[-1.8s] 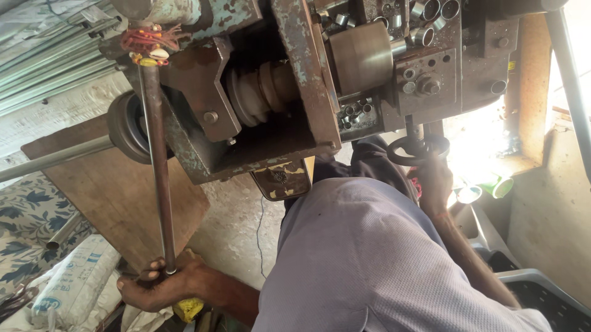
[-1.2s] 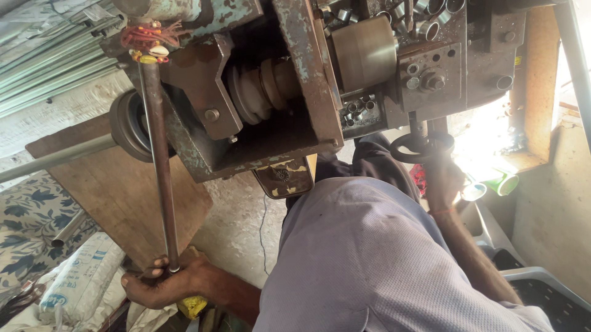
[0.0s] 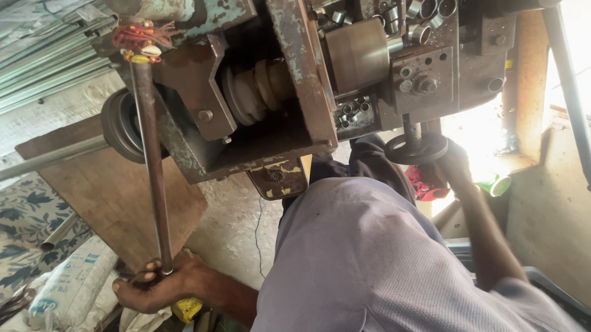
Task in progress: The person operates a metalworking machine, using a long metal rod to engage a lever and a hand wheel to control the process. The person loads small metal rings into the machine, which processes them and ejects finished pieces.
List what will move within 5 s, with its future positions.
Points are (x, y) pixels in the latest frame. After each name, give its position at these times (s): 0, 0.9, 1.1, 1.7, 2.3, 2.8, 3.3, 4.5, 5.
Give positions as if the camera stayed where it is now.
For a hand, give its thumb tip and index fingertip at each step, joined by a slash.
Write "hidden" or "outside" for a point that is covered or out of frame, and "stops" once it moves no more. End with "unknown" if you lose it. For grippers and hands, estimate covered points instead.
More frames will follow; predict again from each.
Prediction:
right hand: (425, 148)/(421, 149) (464, 143)/(427, 158) (400, 156)/(396, 159) (408, 157)/(410, 146) (412, 145)/(408, 144) (438, 149)/(422, 159) (435, 145)/(418, 161) (425, 153)/(424, 150) (447, 148)/(422, 158)

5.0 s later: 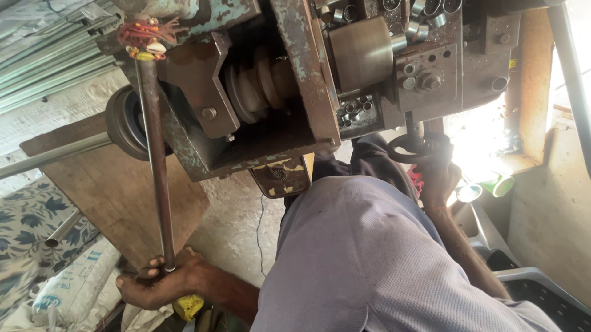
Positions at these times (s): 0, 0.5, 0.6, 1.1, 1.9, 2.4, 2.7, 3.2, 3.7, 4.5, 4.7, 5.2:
right hand: (447, 150)/(422, 160) (425, 151)/(414, 157) (390, 161)/(392, 158) (392, 158)/(392, 151) (401, 164)/(397, 168) (463, 145)/(427, 160) (446, 146)/(425, 156) (414, 167)/(415, 167) (379, 155)/(385, 157) (449, 146)/(425, 161) (466, 144)/(432, 165) (409, 149)/(410, 148)

